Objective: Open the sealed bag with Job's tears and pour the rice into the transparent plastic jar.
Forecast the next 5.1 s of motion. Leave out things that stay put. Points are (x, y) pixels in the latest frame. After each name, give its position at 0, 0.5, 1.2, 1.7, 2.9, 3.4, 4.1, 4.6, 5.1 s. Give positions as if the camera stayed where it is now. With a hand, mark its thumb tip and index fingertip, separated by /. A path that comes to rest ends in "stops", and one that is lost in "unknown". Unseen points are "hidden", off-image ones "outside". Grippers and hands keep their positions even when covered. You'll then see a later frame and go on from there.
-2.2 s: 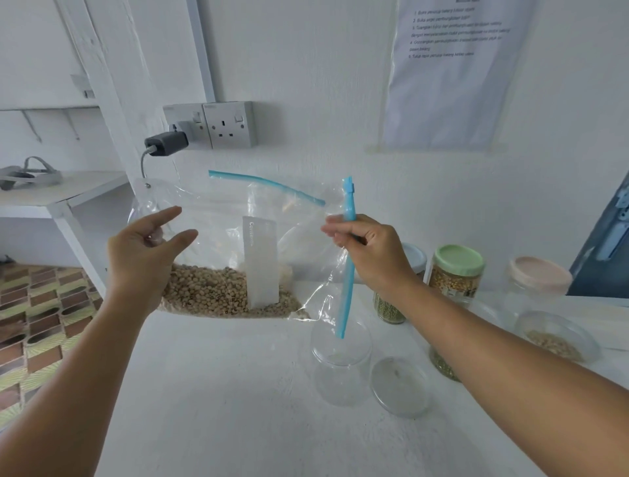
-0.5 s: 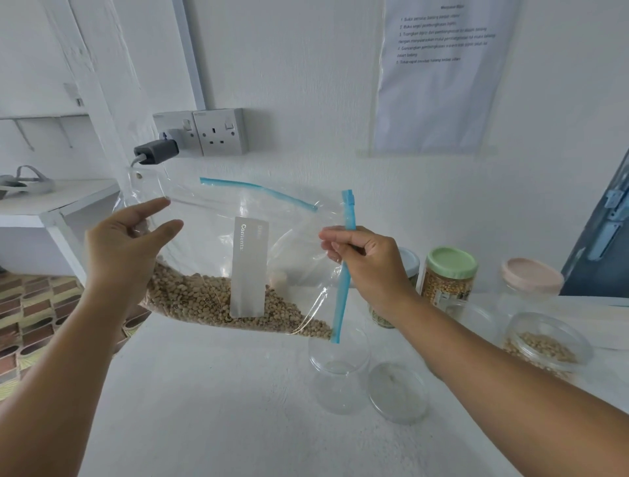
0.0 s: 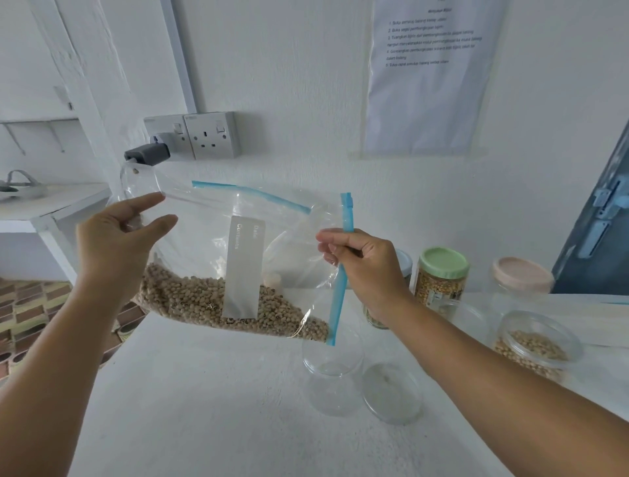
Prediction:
left hand: (177, 213)/(165, 192) (186, 217)/(163, 186) (171, 208)/(149, 174) (170, 202)/(151, 172) (174, 198)/(158, 168) (182, 199)/(163, 169) (185, 197)/(164, 164) (185, 195)/(166, 163) (190, 197)/(170, 160)

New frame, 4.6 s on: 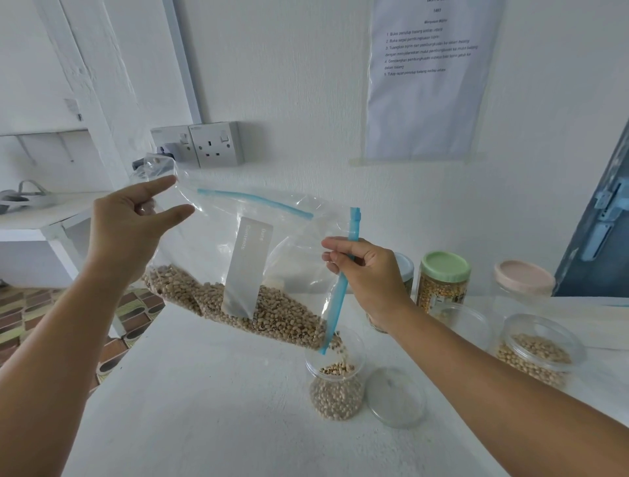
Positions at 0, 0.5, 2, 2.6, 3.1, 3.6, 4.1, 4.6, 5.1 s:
left hand: (191, 203)/(173, 172) (196, 205)/(176, 170) (204, 196)/(185, 165) (195, 192)/(175, 157) (189, 194)/(167, 160) (191, 194)/(168, 158) (193, 194)/(174, 162) (194, 190)/(175, 157) (195, 184)/(177, 151)

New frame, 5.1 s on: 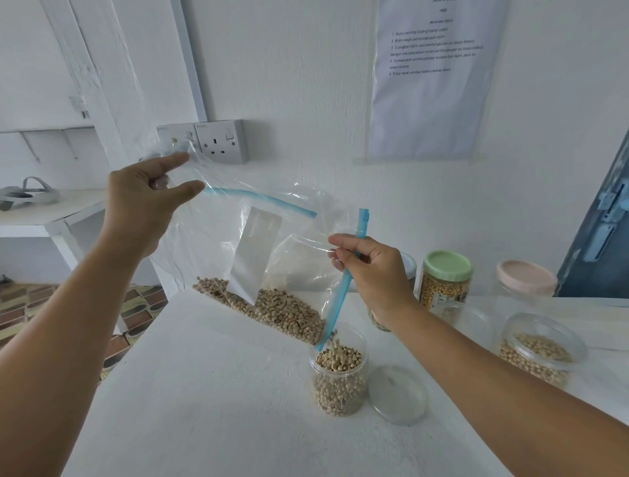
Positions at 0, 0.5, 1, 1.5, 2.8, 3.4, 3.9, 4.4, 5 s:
clear zip bag with blue seal and white label: (255, 248) (254, 248) (255, 250) (256, 248) (262, 244) (263, 243) (265, 241) (264, 242) (269, 241)
left hand: (202, 181)/(185, 148) (203, 181)/(186, 149) (202, 185)/(183, 152) (204, 181)/(184, 148) (215, 178)/(191, 138) (215, 175)/(191, 135) (218, 173)/(196, 134) (218, 175)/(196, 134) (227, 171)/(208, 135)

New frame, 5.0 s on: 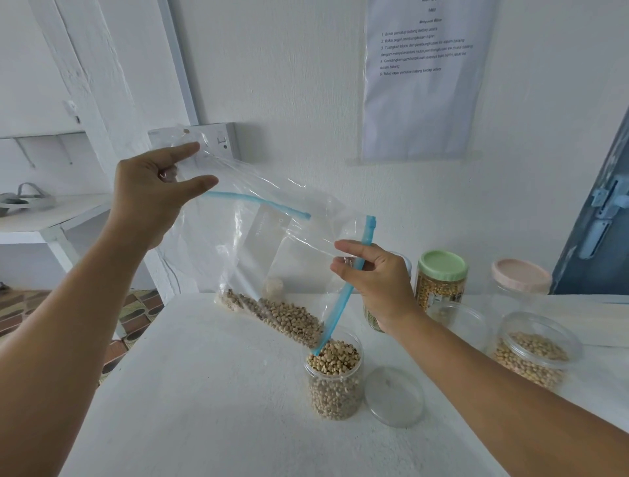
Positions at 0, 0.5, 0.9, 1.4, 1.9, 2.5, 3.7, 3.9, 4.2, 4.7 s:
clear zip bag with blue seal and white label: (260, 245) (264, 246) (266, 245) (266, 243) (267, 242) (275, 242) (283, 235) (281, 234) (283, 238) (290, 240)
left hand: (216, 175)/(196, 139) (220, 178)/(202, 141) (226, 174)/(209, 140) (226, 171)/(208, 133) (228, 169)/(212, 132) (244, 162)/(227, 124) (257, 150)/(238, 106) (258, 145)/(241, 100) (262, 150)/(245, 106) (267, 150)/(251, 106)
right hand: (332, 264)/(336, 244) (335, 265)/(339, 246) (338, 266)/(342, 248) (337, 266)/(342, 248) (340, 267)/(344, 249) (347, 268)/(352, 250) (355, 268)/(358, 251) (353, 270)/(356, 253) (354, 274)/(357, 256) (361, 274)/(363, 255)

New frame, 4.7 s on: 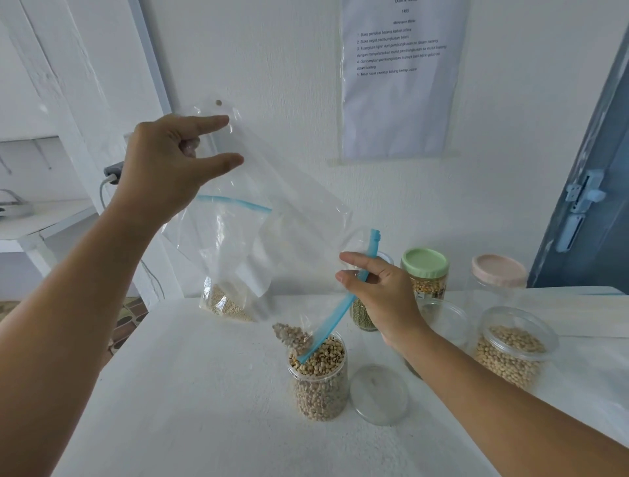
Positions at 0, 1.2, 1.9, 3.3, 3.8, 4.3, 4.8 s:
clear zip bag with blue seal and white label: (267, 242) (262, 257) (259, 252) (263, 259) (265, 261) stops
left hand: (240, 152)/(223, 108) (184, 218)/(201, 201) (188, 158)/(183, 162) (188, 155)/(187, 154) (192, 177)/(172, 153) (199, 180)/(183, 149) (204, 184)/(189, 155)

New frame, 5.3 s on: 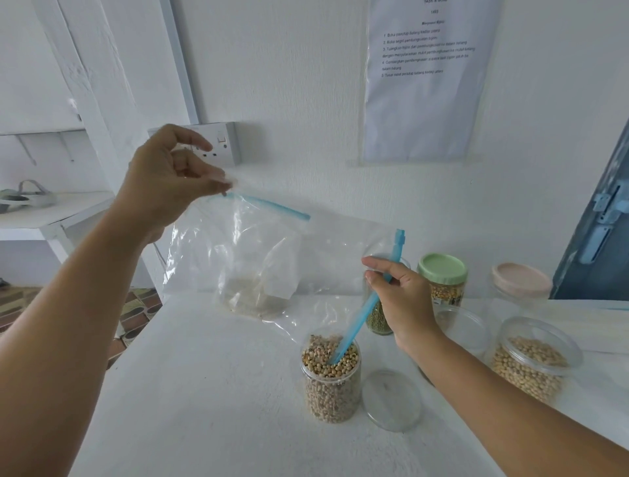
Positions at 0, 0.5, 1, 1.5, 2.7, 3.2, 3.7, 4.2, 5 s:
clear zip bag with blue seal and white label: (282, 262) (283, 259) (293, 274) (296, 271) (299, 250) (308, 261) stops
left hand: (228, 188)/(212, 153) (230, 170)/(224, 143) (262, 311)/(258, 302) (286, 298)/(292, 293) (313, 330)/(319, 301) (325, 330)/(334, 302) (327, 329)/(334, 301) (320, 327)/(330, 299) (323, 325)/(325, 297)
right hand: (368, 272)/(364, 260) (357, 279)/(353, 267) (357, 283)/(350, 274) (362, 279)/(355, 270) (364, 279)/(360, 269) (350, 297)/(346, 286) (350, 318)/(348, 287) (356, 310)/(352, 288) (356, 300)/(345, 288)

